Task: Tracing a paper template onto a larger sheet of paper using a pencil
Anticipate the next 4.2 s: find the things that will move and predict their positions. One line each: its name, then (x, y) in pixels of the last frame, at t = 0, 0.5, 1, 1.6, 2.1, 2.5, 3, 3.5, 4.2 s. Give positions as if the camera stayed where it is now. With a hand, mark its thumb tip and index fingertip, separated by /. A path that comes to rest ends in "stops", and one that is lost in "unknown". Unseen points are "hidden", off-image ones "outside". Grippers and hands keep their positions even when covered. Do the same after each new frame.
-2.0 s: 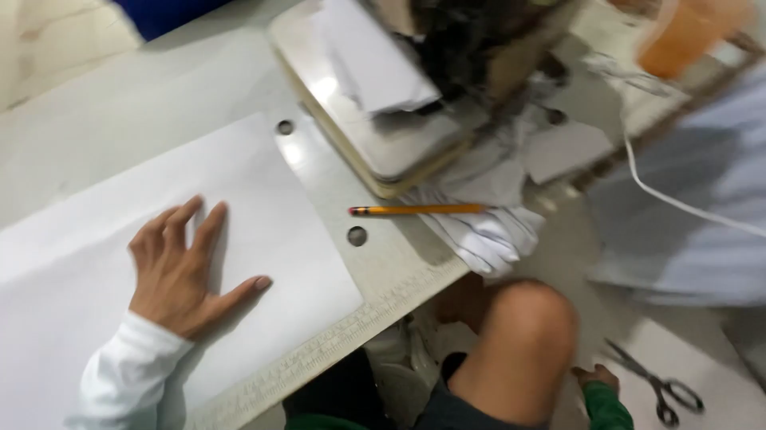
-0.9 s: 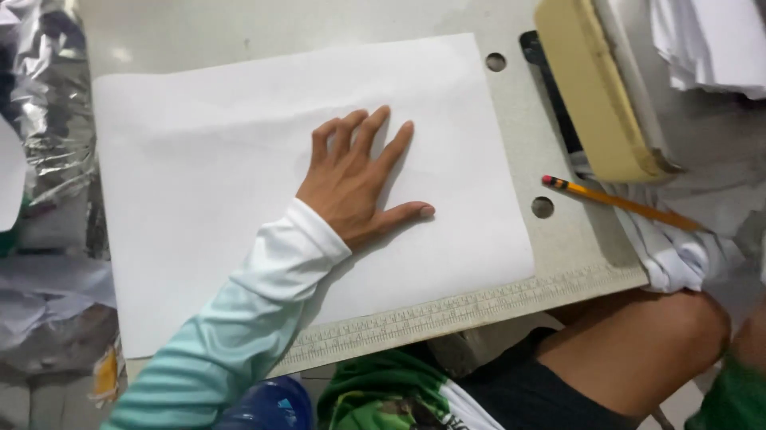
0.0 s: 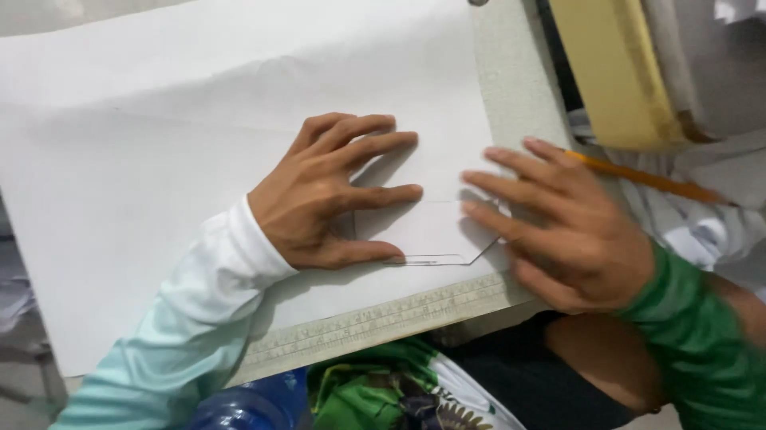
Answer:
small white paper template: (429, 232) (432, 252) (437, 247) (437, 252) (447, 250) stops
left hand: (403, 264)/(421, 196) (410, 222)/(396, 164) (430, 278)/(424, 249) (431, 279)/(424, 251) (430, 279)/(425, 251) (432, 276)/(427, 249) (427, 273)/(424, 252) (426, 271)/(425, 253) (430, 269)/(430, 249)
right hand: (505, 259)/(464, 219) (473, 269)/(468, 242) (490, 254)/(474, 237) (486, 254)/(482, 228) (513, 225)/(506, 214) (489, 255)/(497, 221) (491, 258)/(498, 223) (489, 257)/(497, 223) (494, 250)/(503, 225)

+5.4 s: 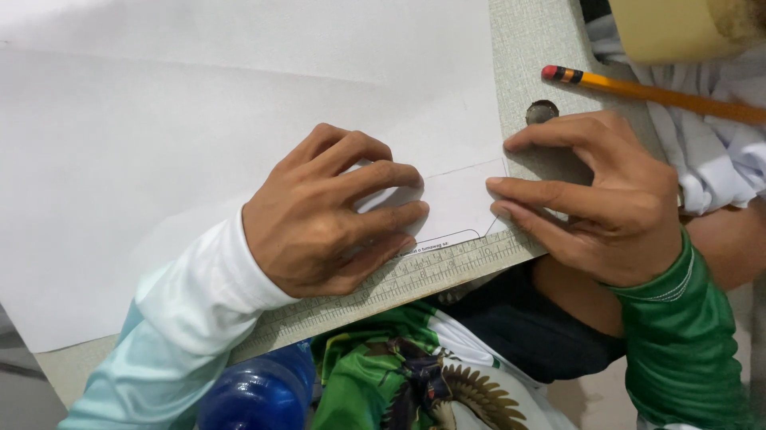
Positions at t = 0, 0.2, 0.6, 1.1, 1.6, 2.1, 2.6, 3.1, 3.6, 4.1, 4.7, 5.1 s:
small white paper template: (439, 210) (439, 210) (438, 212) (435, 213) (437, 213) (437, 213) (439, 212) (447, 207) (448, 203) (446, 202) (453, 198) (452, 201)
yellow pencil with red eraser: (661, 96) (661, 96) (661, 96) (661, 96) (661, 96) (661, 96) (661, 96) (661, 96) (661, 96) (661, 96) (675, 99) (665, 128)
left hand: (418, 233)/(418, 210) (418, 233)/(419, 210) (416, 238)/(413, 215) (415, 243)/(416, 216) (415, 241)/(414, 216) (415, 242)/(414, 216) (416, 239)/(416, 215) (430, 256)/(452, 244) (426, 255)/(470, 230) (423, 255)/(476, 221) (431, 250)/(479, 219) (433, 249)/(478, 223)
right hand: (497, 203)/(494, 181) (495, 201)/(493, 182) (479, 228)/(494, 184) (484, 225)/(498, 184) (482, 224)/(498, 183) (482, 222)/(497, 183) (481, 224)/(493, 183) (485, 226)/(494, 184) (485, 222)/(496, 184) (486, 221)/(497, 189) (680, 142)/(705, 102) (670, 137)/(691, 106)

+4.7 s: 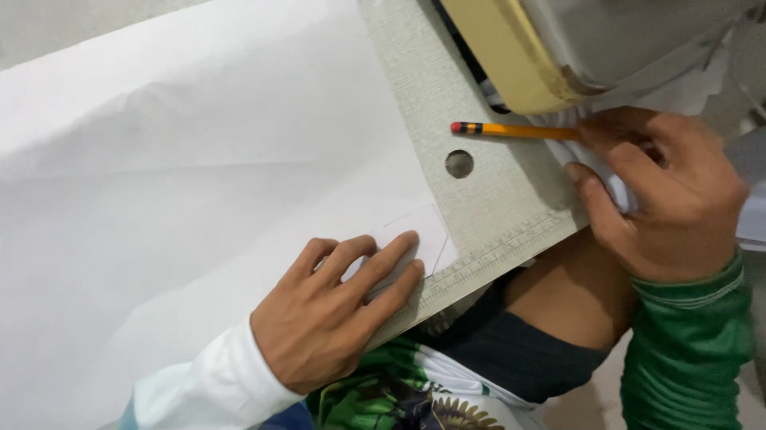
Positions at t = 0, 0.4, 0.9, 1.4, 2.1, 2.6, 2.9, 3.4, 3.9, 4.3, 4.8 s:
yellow pencil with red eraser: (565, 134) (569, 155) (636, 298) (534, 289) (526, 298) (592, 316) (543, 288) (543, 293) (600, 333) (537, 301) (525, 298)
left hand: (377, 298)/(414, 264) (378, 297)/(413, 268) (387, 298)/(406, 271) (388, 294)/(405, 269) (391, 294)/(405, 268) (383, 288)/(401, 266) (385, 291)/(404, 266) (388, 291)/(404, 267) (392, 291)/(404, 269) stops
right hand: (576, 168)/(584, 135) (574, 162)/(581, 137) (606, 280)/(609, 261) (492, 256)/(495, 245) (477, 258)/(480, 247) (546, 304)/(527, 272) (491, 256)/(489, 246) (488, 251)/(488, 241) (567, 324)/(552, 291) (488, 264)/(486, 249) (482, 261)/(481, 245)

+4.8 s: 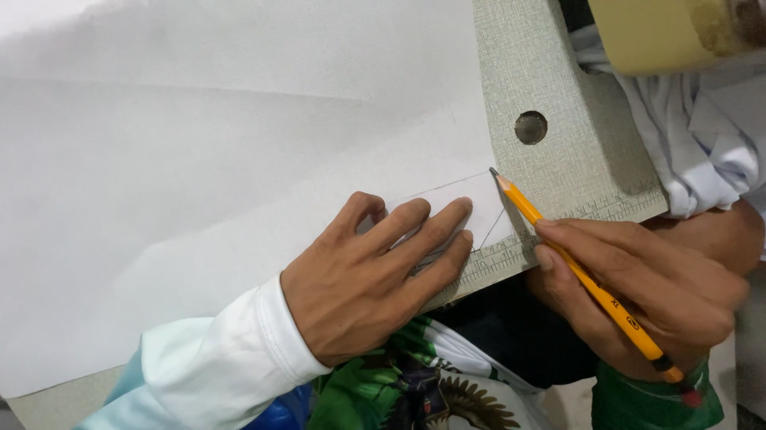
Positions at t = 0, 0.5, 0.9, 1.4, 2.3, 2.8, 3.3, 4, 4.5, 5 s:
small white paper template: (436, 217) (437, 216) (440, 217) (440, 216) (434, 229) (434, 226) (444, 221) (445, 216) (450, 211) (455, 212)
yellow pencil with red eraser: (594, 287) (594, 288) (697, 318) (629, 313) (541, 279) (537, 277) (551, 270) (606, 348) (559, 346) (552, 336)
left hand: (447, 265)/(460, 238) (449, 263)/(461, 239) (443, 258)/(459, 239) (446, 260)/(463, 237) (417, 245)/(440, 245) (428, 245)/(453, 240) (415, 252)/(450, 255) (413, 251)/(460, 255) (438, 245)/(435, 260) (433, 246)/(435, 260)
right hand: (549, 240)/(550, 223) (548, 250)/(550, 228) (657, 304)/(650, 278) (587, 268)/(581, 240) (484, 240)/(496, 239) (485, 238)/(495, 233) (490, 243)/(506, 231) (561, 271)/(565, 255) (527, 253)/(542, 262) (529, 241)/(539, 250)

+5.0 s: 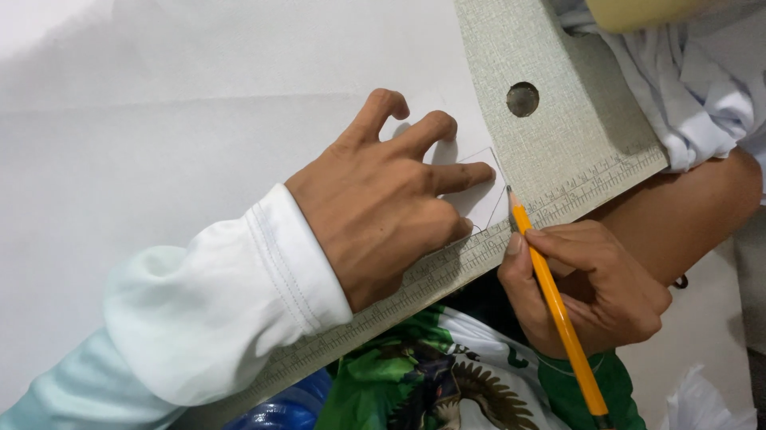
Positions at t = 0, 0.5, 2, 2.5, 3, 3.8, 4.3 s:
small white paper template: (444, 198) (438, 201) (434, 198) (437, 203) (437, 202) (413, 208) (415, 204)
yellow pencil with red eraser: (558, 311) (539, 312) (584, 357) (568, 262) (554, 258) (549, 244) (551, 242)
left hand: (426, 236)/(431, 249) (422, 236)/(404, 253) (415, 226)/(401, 246) (410, 232)/(410, 248) (433, 227)/(407, 258) (522, 276)/(475, 190) (500, 276)/(466, 184)
right hand: (522, 218)/(534, 225) (505, 217)/(515, 233) (516, 305)/(548, 329) (511, 193)/(524, 184) (498, 189)/(514, 174) (489, 173)/(496, 168) (493, 175)/(494, 162)

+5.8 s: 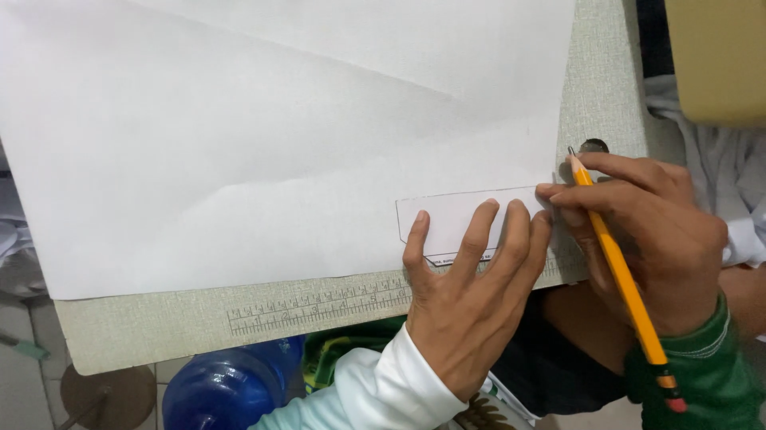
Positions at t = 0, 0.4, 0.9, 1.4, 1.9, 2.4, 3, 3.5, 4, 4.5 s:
yellow pencil with red eraser: (622, 279) (703, 228) (553, 169) (524, 168) (523, 166) (557, 167) (609, 176) (662, 184) (672, 188) (677, 190)
left hand: (514, 254)/(542, 218) (517, 248)/(536, 218) (522, 271)/(541, 226) (514, 259)/(530, 225) (515, 254)/(529, 221) (513, 257)/(530, 219) (516, 256)/(528, 223) (505, 251)/(531, 215) stops
right hand: (561, 196)/(554, 196) (617, 193)/(593, 149) (469, 191)/(462, 172) (446, 194)/(450, 185) (444, 188)/(452, 178) (480, 185)/(485, 173) (534, 187)/(537, 181) (571, 180)/(580, 169) (598, 196)/(604, 185) (608, 200)/(614, 193)

